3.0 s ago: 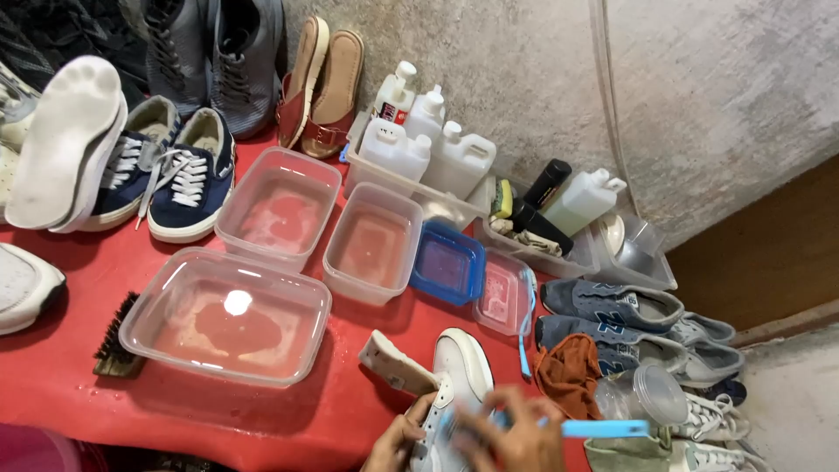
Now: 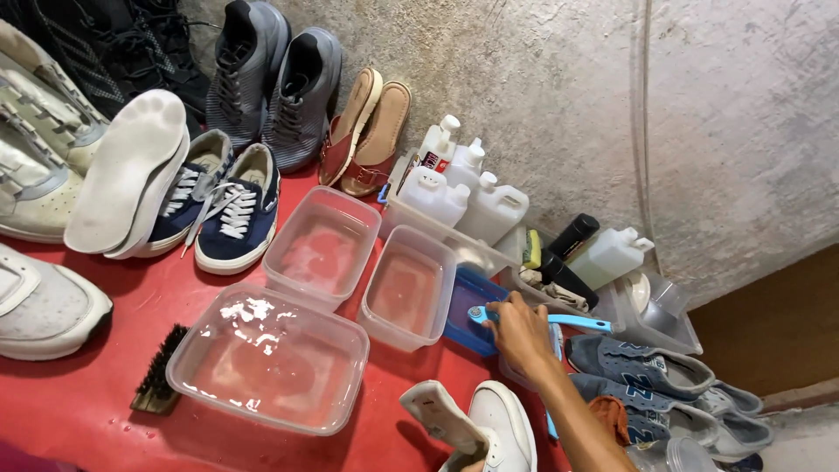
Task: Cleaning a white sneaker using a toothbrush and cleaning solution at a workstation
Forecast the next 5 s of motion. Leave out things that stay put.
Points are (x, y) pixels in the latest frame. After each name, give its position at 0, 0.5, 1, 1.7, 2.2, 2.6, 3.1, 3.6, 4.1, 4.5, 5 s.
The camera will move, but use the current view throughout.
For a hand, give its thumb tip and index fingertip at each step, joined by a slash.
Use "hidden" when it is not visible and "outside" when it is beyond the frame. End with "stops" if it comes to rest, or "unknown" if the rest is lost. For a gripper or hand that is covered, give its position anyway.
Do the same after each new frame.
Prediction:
white sneaker with green sole trim: hidden hidden (488, 452) (486, 461) (489, 465) (486, 469) outside (480, 460) (484, 467) (491, 454) outside
light blue toothbrush: (540, 317) (558, 305) outside outside outside outside outside outside outside outside outside
right hand: (486, 322)/(487, 305) (499, 294)/(506, 280) (525, 470)/(535, 432) outside/(496, 448) outside/(491, 469) outside outside/(502, 466) outside/(513, 461) outside/(523, 450) outside/(546, 459) outside

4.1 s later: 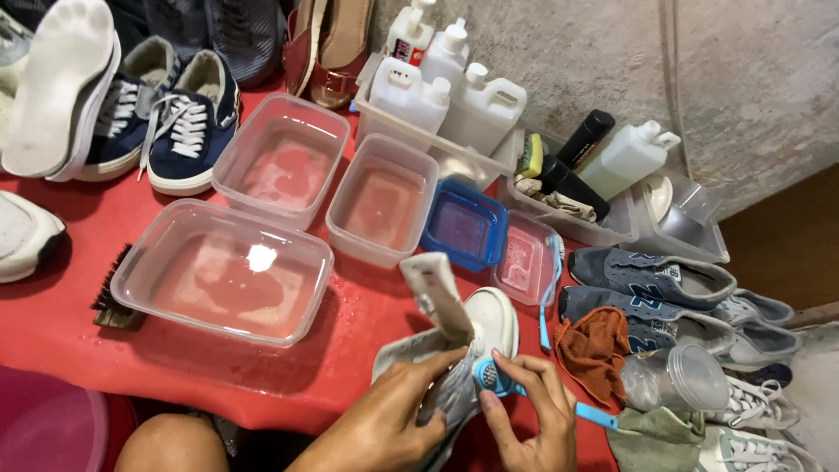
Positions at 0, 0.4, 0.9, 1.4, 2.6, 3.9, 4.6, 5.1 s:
white sneaker with green sole trim: (448, 370) (467, 360) (474, 382) (484, 388) (486, 390) (490, 388) (489, 386) (482, 382)
light blue toothbrush: (545, 395) (578, 399) (573, 412) (587, 420) (587, 421) (573, 430) (614, 428) (556, 428)
left hand: (444, 418)/(467, 352) (489, 423)/(499, 385) (473, 430)/(462, 418) (487, 433)/(486, 436) (487, 435)/(489, 437) (490, 434)/(494, 435) (486, 429)/(488, 430) (482, 428)/(474, 423)
right hand: (488, 392)/(496, 354) (519, 391)/(524, 363) (500, 422)/(503, 386) (503, 431)/(509, 385) (505, 437)/(509, 395) (506, 440)/(509, 400) (539, 411)/(551, 373) (501, 421)/(506, 385)

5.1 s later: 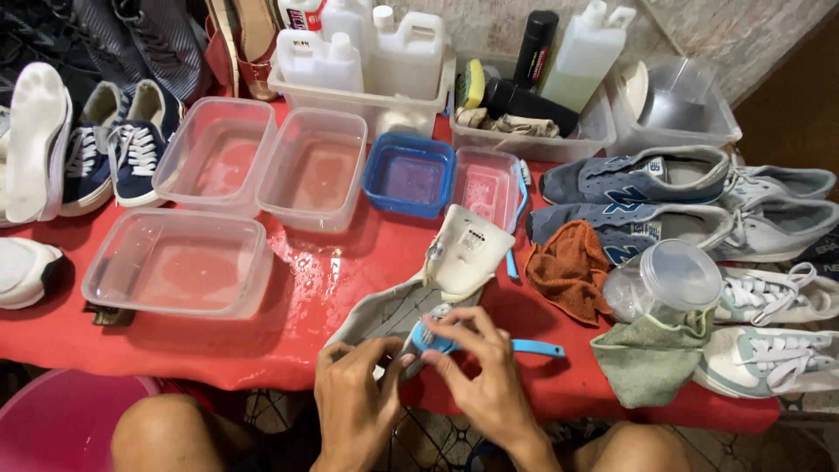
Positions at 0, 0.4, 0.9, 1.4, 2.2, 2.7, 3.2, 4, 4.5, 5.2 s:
white sneaker with green sole trim: (409, 312) (410, 310) (407, 314) (402, 302) (364, 292) (401, 295) (371, 302) (411, 310) (398, 302) (391, 305)
light blue toothbrush: (488, 342) (486, 341) (488, 342) (468, 342) (460, 320) (283, 220) (205, 187) (269, 244) (460, 163) (444, 144)
left hand: (412, 354)/(405, 351) (400, 354)/(411, 339) (411, 393)/(398, 339) (393, 365)/(382, 335) (306, 295)/(351, 300) (393, 345)/(404, 339) (354, 332)/(349, 331) (355, 347)/(357, 321) (356, 327)/(352, 326) (355, 330)/(348, 329)
right hand: (429, 344)/(432, 310) (413, 365)/(411, 327) (417, 357)/(417, 318) (401, 367)/(399, 326) (413, 305)/(429, 273) (221, 245)/(215, 214) (149, 252)/(144, 239) (202, 264)/(201, 238) (399, 167)/(404, 153) (374, 134)/(385, 113)

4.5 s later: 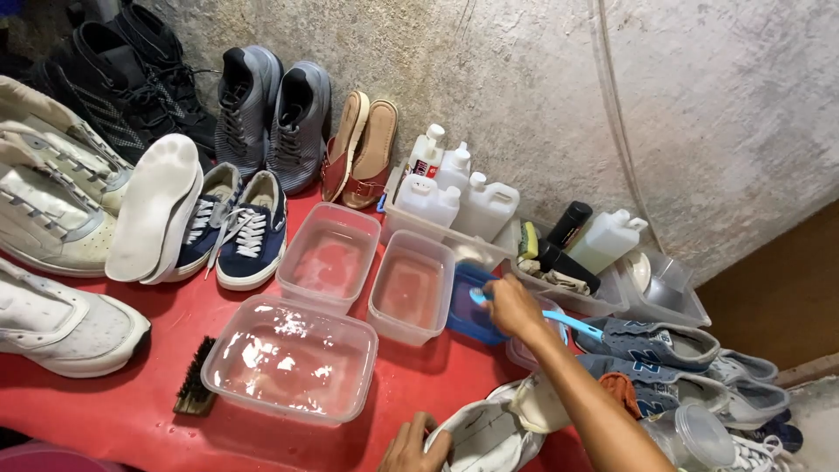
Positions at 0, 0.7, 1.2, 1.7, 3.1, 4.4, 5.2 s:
white sneaker with green sole trim: (488, 433) (492, 437) (508, 444) (517, 450) (515, 466) (502, 455) (504, 455)
light blue toothbrush: (537, 312) (551, 303) outside outside outside outside outside
left hand: (438, 453)/(440, 452) (450, 457)/(449, 456) outside outside outside (556, 463)/(537, 465) (559, 464)/(547, 467)
right hand: (483, 303)/(484, 291) (492, 280)/(498, 265) outside/(534, 471) outside outside outside outside/(573, 464)

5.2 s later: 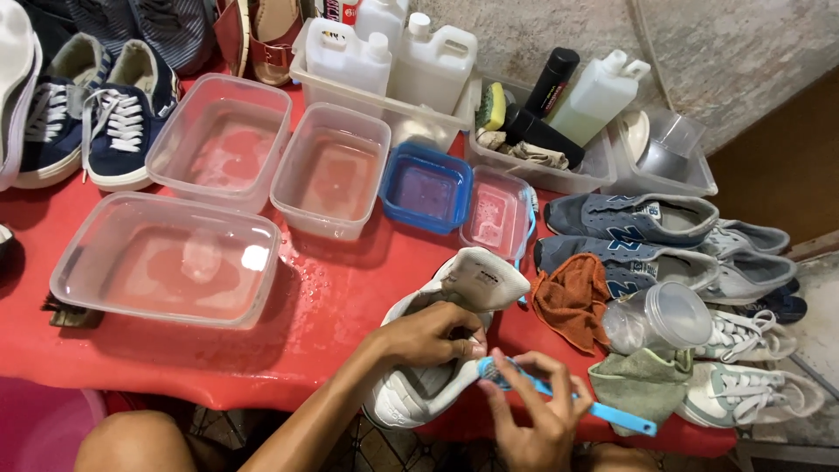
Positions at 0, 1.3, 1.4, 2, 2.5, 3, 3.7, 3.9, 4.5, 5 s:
light blue toothbrush: (566, 397) (564, 391) (565, 389) (565, 388) (586, 392) (559, 395) (534, 398) (547, 395) (550, 385) (530, 412)
left hand: (487, 352)/(476, 355) (484, 352)/(481, 337) (478, 351)/(480, 338) (481, 350)/(478, 340) (483, 348)/(479, 341) (484, 352)/(477, 355) (484, 349)/(474, 358) (485, 349)/(473, 357) stops
right hand: (481, 382)/(496, 353) (467, 396)/(469, 361) (463, 394)/(466, 364) (462, 395)/(465, 366) (481, 382)/(486, 353) (479, 382)/(495, 357) (481, 384)/(484, 371) (480, 380)/(497, 354) (478, 380)/(491, 352) (465, 397)/(465, 385)

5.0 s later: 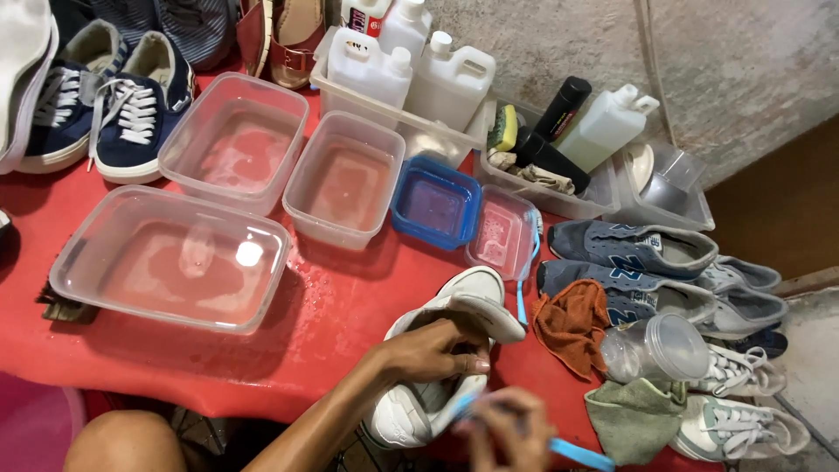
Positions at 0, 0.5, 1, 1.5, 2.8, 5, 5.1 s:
white sneaker with green sole trim: (437, 363) (437, 361) (440, 359) (447, 357) (477, 369) (469, 321) (463, 319)
light blue toothbrush: (532, 437) (549, 431) (588, 424) (598, 363) (621, 382) (246, 236) (233, 223)
left hand: (487, 365)/(480, 371) (488, 366)/(478, 371) (491, 369)/(477, 373) (493, 368)/(507, 348) (500, 346)/(489, 345) (442, 351)/(444, 340) (438, 332)/(438, 322)
right hand: (466, 416)/(469, 405) (453, 424)/(466, 395) (511, 398)/(513, 372) (541, 352)/(529, 328) (580, 368)/(586, 334) (211, 251)/(193, 259) (193, 246)/(177, 236)

